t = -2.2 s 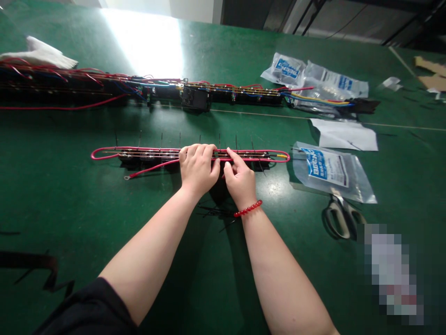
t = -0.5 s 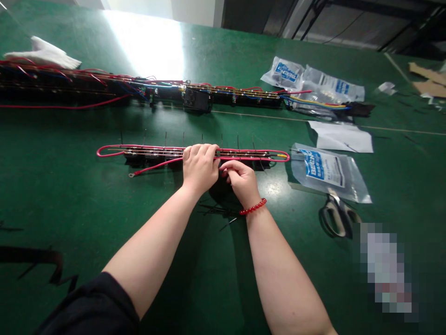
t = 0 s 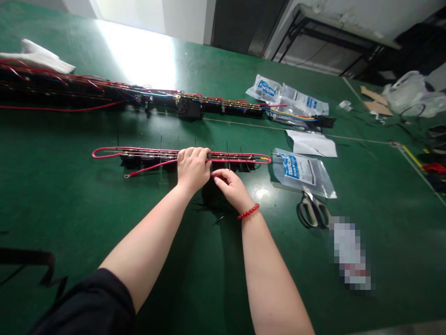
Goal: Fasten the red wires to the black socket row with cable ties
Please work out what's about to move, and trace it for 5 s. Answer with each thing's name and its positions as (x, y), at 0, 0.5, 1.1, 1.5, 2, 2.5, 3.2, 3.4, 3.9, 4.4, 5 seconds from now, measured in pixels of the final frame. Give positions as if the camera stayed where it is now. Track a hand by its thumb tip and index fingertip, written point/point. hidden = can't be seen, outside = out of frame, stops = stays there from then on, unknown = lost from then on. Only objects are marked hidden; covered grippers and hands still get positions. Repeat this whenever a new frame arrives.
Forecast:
black cable tie: hidden hidden hidden hidden hidden (212, 194) (229, 168) stops
right hand: (215, 179)/(210, 177) (205, 210)/(205, 199) (208, 198)/(208, 200) (206, 207)/(206, 197) (218, 216)/(212, 196) (213, 196)/(215, 195) (221, 175)/(220, 173) (221, 176)/(218, 170) (223, 176)/(219, 173) (224, 175)/(218, 170) (223, 173)/(221, 175)

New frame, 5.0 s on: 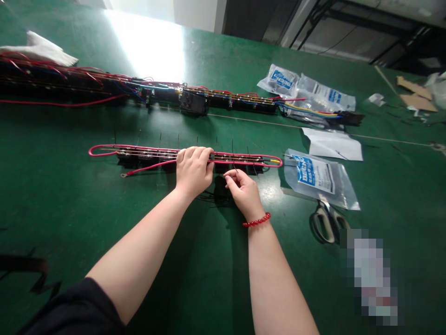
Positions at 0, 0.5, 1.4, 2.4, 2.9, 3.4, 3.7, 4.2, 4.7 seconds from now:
black cable tie: (234, 170) (235, 172) (234, 172) (232, 177) (231, 177) (230, 177) (226, 180) (236, 186) (249, 190)
right hand: (226, 177)/(224, 178) (229, 183)/(223, 179) (228, 184)/(223, 183) (228, 181)/(230, 174) (226, 178)/(228, 173) (226, 178)/(227, 171) (223, 182)/(219, 175) (235, 183)/(228, 176) (248, 183)/(251, 187)

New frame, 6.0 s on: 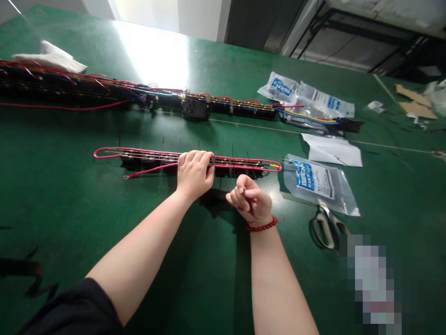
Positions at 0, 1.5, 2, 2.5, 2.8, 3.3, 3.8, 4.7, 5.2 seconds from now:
short black socket row with red wires: (192, 163) (191, 164) (193, 164) (202, 172) (204, 173) stops
black cable tie: (245, 195) (250, 178) (242, 179) (253, 173) (254, 170) (250, 172) (248, 173) (245, 171) (235, 172)
left hand: (213, 165)/(215, 157) (215, 165)/(215, 157) (216, 167)/(217, 159) (223, 175)/(224, 167) (224, 178)/(225, 170) (224, 179)/(225, 171) (225, 178)/(226, 170) stops
right hand: (243, 191)/(244, 191) (253, 174)/(254, 174) (245, 173)/(247, 174) (255, 171)/(258, 172) (258, 171)/(259, 170) (251, 175)/(252, 171) (249, 176)/(251, 171) (247, 173)/(245, 170) (238, 173)/(235, 171)

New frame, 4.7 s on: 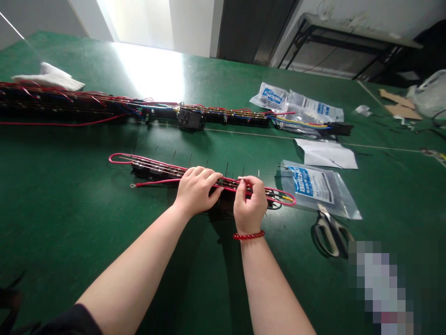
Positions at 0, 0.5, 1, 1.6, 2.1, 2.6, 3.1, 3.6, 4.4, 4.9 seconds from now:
short black socket row with red wires: (202, 183) (202, 181) (202, 181) (203, 181) (202, 182) (202, 181) (202, 181) (198, 181) (198, 180) (193, 178)
black cable tie: (240, 180) (231, 181) (229, 181) (227, 183) (227, 182) (226, 181) (225, 182) stops
right hand: (243, 182)/(240, 179) (234, 182)/(230, 181) (232, 183)/(229, 181) (233, 184)/(229, 182) (232, 184)/(230, 182) (230, 183)/(227, 181) (228, 184)/(224, 182) stops

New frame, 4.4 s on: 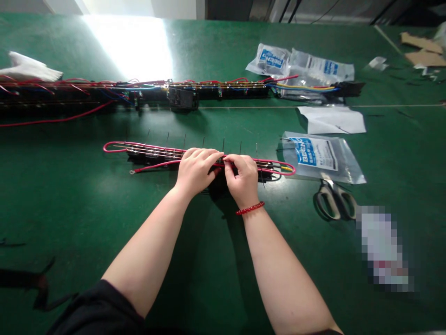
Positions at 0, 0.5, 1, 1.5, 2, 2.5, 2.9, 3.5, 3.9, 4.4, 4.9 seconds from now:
left hand: (216, 165)/(223, 155) (216, 166)/(223, 156) (220, 165)/(221, 166) stops

